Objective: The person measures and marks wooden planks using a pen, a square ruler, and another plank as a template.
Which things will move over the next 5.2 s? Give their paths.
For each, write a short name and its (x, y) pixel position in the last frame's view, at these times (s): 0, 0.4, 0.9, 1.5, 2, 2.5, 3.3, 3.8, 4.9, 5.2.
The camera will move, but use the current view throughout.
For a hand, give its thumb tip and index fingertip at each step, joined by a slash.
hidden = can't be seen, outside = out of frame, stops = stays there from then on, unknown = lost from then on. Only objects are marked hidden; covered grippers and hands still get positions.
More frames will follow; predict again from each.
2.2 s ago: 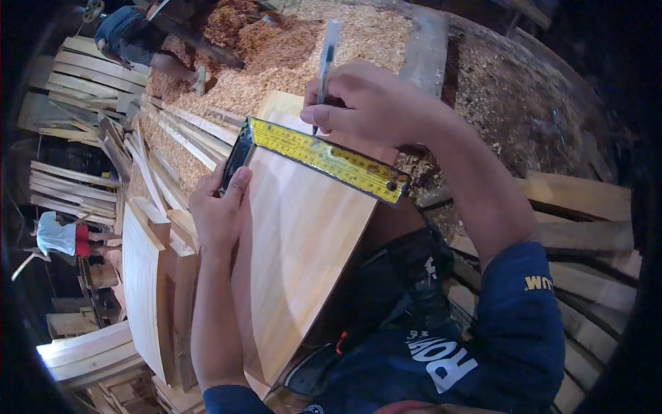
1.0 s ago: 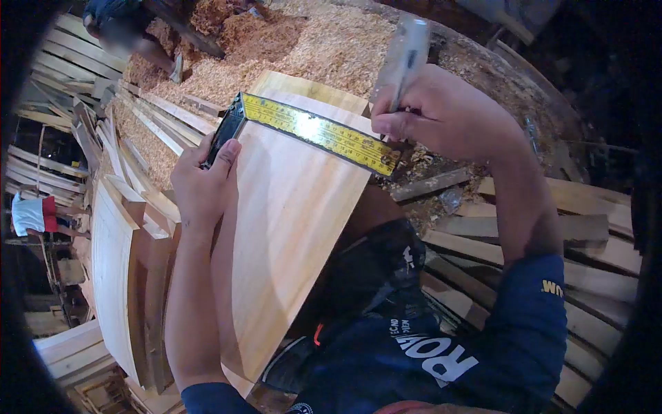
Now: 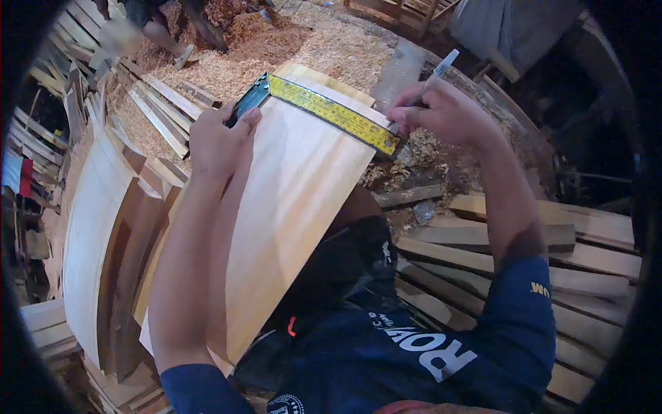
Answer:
clear ballpoint pen: (424, 89) (464, 65) (213, 234) (137, 239) (137, 249) (129, 273) (132, 276) (132, 268) (148, 388) (144, 384)
yellow try square with black handle: (321, 108) (269, 108) (79, 201) (163, 312) (161, 313) (158, 324) (161, 324) (165, 320) hidden hidden
left hand: (258, 111)/(237, 116) (213, 132)/(196, 143) (134, 247)/(171, 228) (198, 355)/(162, 326) (182, 310)/(147, 291) (174, 320)/(142, 304) (176, 321)/(143, 305) (178, 314)/(149, 299) unknown
right hand: (393, 117)/(395, 121) (418, 65)/(403, 71) (147, 238)/(163, 183) (132, 256)/(122, 250) (133, 264)/(129, 265) (126, 282)/(123, 283) (128, 281)/(123, 286) (132, 277)/(125, 279) (171, 405)/(172, 392) (165, 400)/(165, 386)

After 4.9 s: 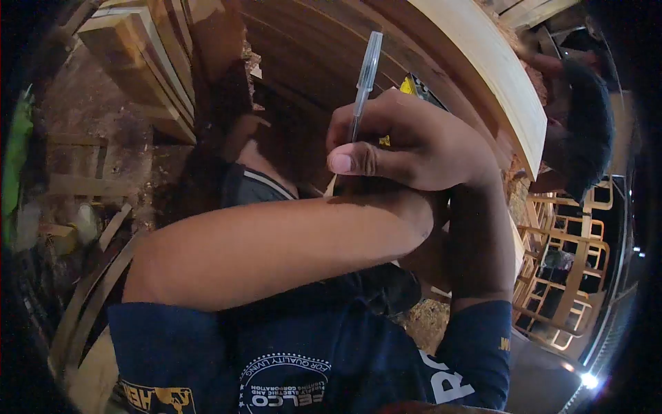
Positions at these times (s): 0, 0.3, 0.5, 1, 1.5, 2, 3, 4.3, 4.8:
clear ballpoint pen: (359, 109) (362, 98) (356, 104) (411, 47) (352, 98) (337, 114) (421, 50) hidden hidden
yellow try square with black handle: hidden hidden hidden (374, 154) (360, 183) (408, 89) (366, 145) (522, 58) (507, 57)
wide pale wooden plank: (429, 259) (429, 259) (429, 259) (429, 259) (429, 259) (429, 259) (429, 259) (429, 259) (401, 191)
right hand: (333, 167)/(339, 159) (343, 151)/(350, 144) (335, 169)/(339, 159) (392, 67)/(395, 71) (341, 155)/(356, 143) (318, 176)/(326, 177) (405, 72)/(401, 78) (550, 88)/(549, 92) (548, 225)/(549, 222)

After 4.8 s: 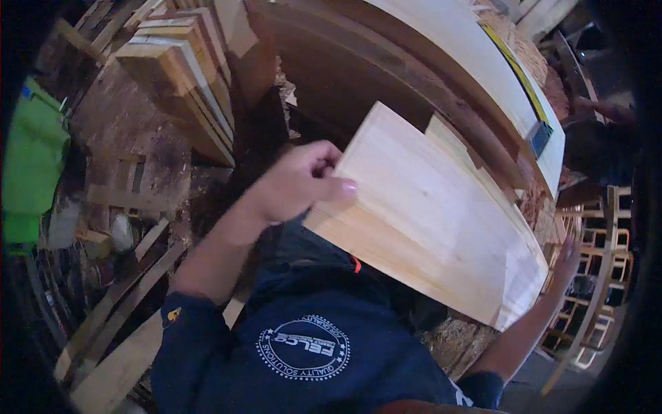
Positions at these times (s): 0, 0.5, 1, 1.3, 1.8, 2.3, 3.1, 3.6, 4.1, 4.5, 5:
clear ballpoint pen: hidden hidden hidden hidden (319, 48) (414, 53) (510, 293) (558, 171) (576, 216) (554, 297) (547, 337)
yellow try square with black handle: (520, 83) (520, 83) (520, 83) (520, 83) (520, 83) (520, 83) (520, 83) (520, 83) (576, 179) (562, 257) (561, 288)
wide pale wooden plank: (424, 212) (403, 203) (385, 125) (318, 54) (256, 68) (252, 63) (528, 114) stops
pale wooden template plank: (471, 52) (471, 52) (471, 52) (471, 52) (471, 52) (471, 52) (471, 52) (499, 79) (553, 130) (550, 224) (573, 245)
left hand: (354, 187)/(347, 172) (293, 189)/(303, 161) (259, 121)/(251, 102) (261, 93)/(256, 90) (262, 91)/(261, 83) (278, 82)/(242, 77) (436, 41)/(433, 25) outside outside (440, 69)/(420, 74) (461, 76)/(439, 49)
right hand: (568, 239)/(570, 236) (547, 289)/(542, 291) (595, 237)/(596, 220) (518, 76)/(511, 27) (304, 41)/(294, 18) (400, 34)/(389, 11) (518, 277)/(525, 276) (557, 157)/(561, 167) (574, 207)/(569, 212) (556, 287)/(556, 284) (558, 317)/(559, 312)

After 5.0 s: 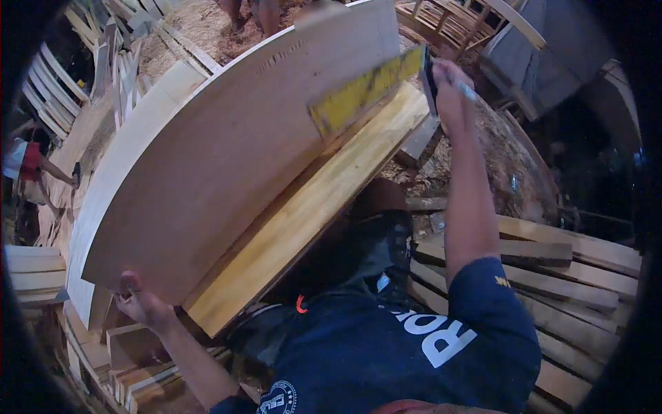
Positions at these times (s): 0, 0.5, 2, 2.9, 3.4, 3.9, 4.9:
clear ballpoint pen: (461, 88) (417, 137) (214, 283) (209, 287) (210, 288) (208, 291) (313, 237)
yellow try square with black handle: (374, 87) (356, 160) stops
pale wooden template plank: (243, 160) (231, 181) (145, 286) (166, 260) (165, 256) (166, 241) (229, 192)
left hand: (130, 276)/(121, 264) (154, 277)/(147, 274) (148, 307)/(161, 284) (130, 319)/(158, 279) (131, 322)/(160, 278) (130, 326)/(163, 279) (187, 290)/(171, 282)
right hand: (435, 69)/(430, 63) (414, 118)/(402, 102) (196, 299)/(196, 285) (195, 301)/(194, 292) (194, 302)/(193, 291) (190, 300)/(190, 293) (276, 278)/(275, 264)

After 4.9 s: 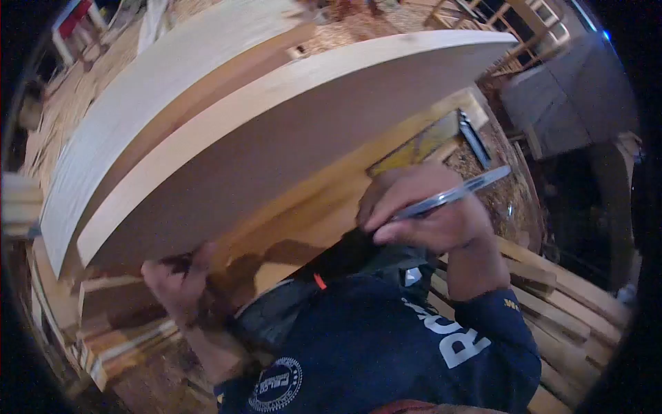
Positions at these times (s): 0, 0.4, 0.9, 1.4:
clear ballpoint pen: (437, 201) (513, 92) (495, 92) (493, 92)
pale wooden template plank: (284, 140) (317, 100) (308, 93) (304, 90)
left hand: (210, 247)/(185, 234) (195, 243)/(162, 237) (192, 245)/(157, 239) (194, 247)/(154, 241)
right hand: (379, 241)/(376, 225) (494, 87)/(490, 86) (479, 92)/(476, 89) (476, 93)/(473, 88)

